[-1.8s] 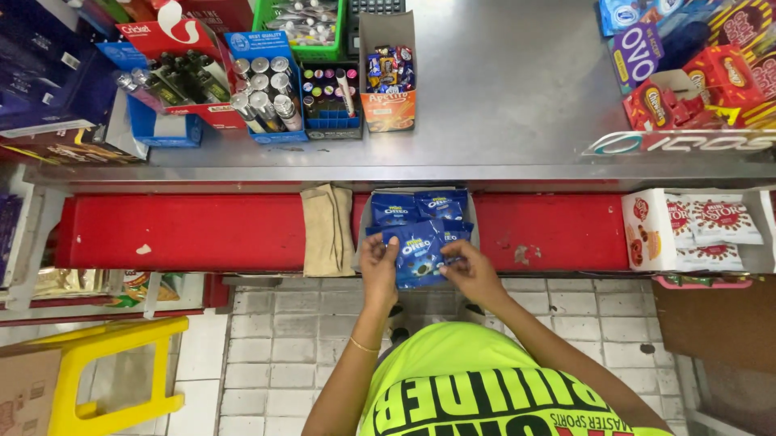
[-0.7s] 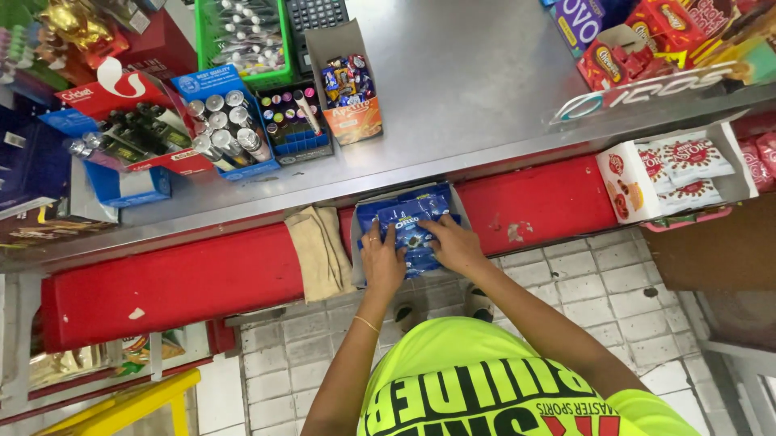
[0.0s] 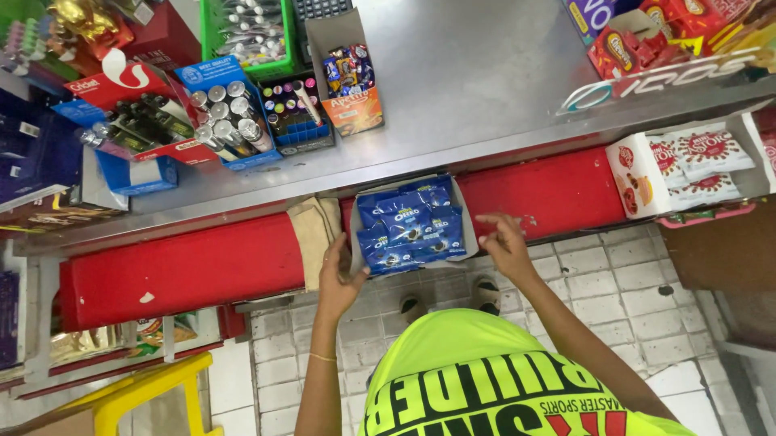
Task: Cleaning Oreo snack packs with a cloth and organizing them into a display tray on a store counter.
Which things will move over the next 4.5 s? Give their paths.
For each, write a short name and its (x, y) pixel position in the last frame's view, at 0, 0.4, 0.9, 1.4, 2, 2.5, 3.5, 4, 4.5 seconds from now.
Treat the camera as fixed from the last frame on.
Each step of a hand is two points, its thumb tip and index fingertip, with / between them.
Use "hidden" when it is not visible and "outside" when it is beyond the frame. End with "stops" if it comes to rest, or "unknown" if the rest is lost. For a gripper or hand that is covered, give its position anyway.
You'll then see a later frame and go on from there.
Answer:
blue Mini Oreo snack pack: (407, 223) (407, 223) (421, 216) (431, 213) (462, 208) (502, 203) (553, 196) (600, 193) (604, 189)
cardboard display tray of Oreo packs: (410, 225) (412, 227) (419, 224) (426, 220) (453, 215) (486, 208) (523, 205) (570, 200) (572, 194)
left hand: (370, 272)/(341, 232) (382, 289)/(344, 235) (395, 263)/(369, 238) (412, 261)/(375, 230) (435, 253)/(399, 220) (468, 254)/(436, 219) (513, 230)/(466, 207) (558, 230)/(515, 195) (549, 212)/(515, 192)
right hand: (481, 238)/(477, 218) (456, 282)/(454, 241) (467, 257)/(468, 256) (474, 257)/(471, 253) (501, 251)/(502, 248) (540, 245)/(537, 240) (571, 244)/(567, 234) (619, 237)/(619, 220) (630, 233)/(662, 215)

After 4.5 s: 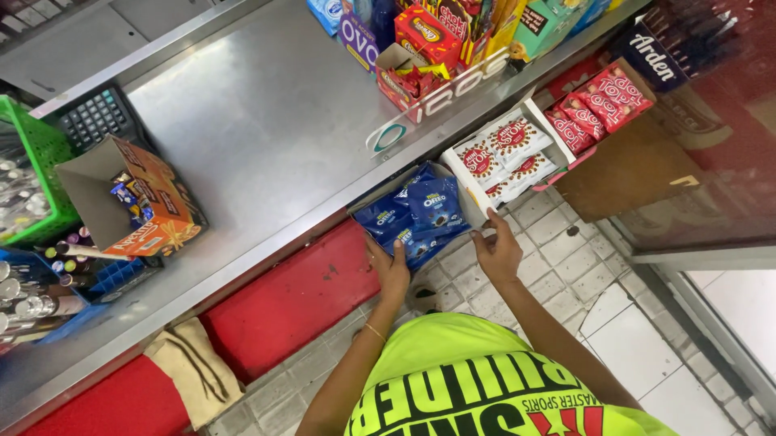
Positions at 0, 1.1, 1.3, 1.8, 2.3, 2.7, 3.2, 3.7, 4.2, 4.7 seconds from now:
blue Mini Oreo snack pack: (435, 205) (441, 208) (440, 208) (439, 200) (484, 181) (511, 192) (511, 199) (500, 194) (449, 203) (437, 208)
left hand: (400, 242)/(367, 233) (428, 212)/(405, 192) (425, 198)/(417, 193) (405, 200)/(400, 201) (451, 238)/(435, 207) (458, 248)/(445, 202) (454, 240)/(450, 200) (462, 241)/(459, 225) (400, 212)/(400, 207) (417, 186)/(420, 194)
right hand: (473, 235)/(490, 211) (479, 222)/(485, 209) (492, 217)/(495, 207) (464, 220)/(464, 196) (504, 198)/(508, 179) (528, 208)/(536, 189) (528, 215)/(535, 197) (518, 211)/(524, 193) (474, 213)/(472, 194) (461, 227)/(453, 208)

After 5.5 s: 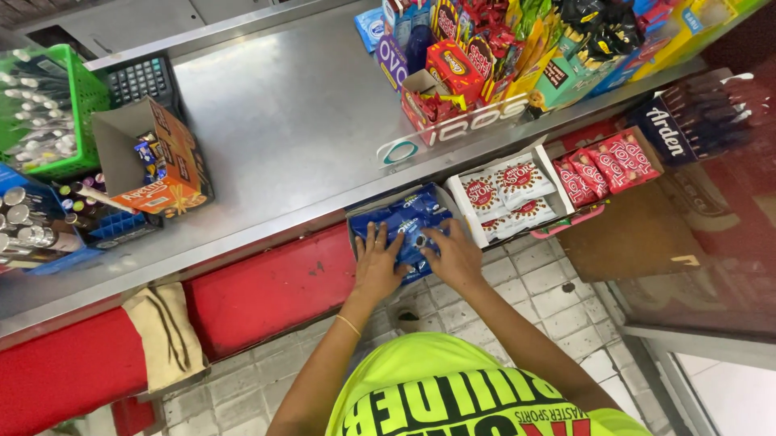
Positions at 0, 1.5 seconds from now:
left hand: (409, 269)/(401, 235) (350, 262)/(351, 250)
right hand: (424, 251)/(425, 233) (431, 274)/(427, 266)

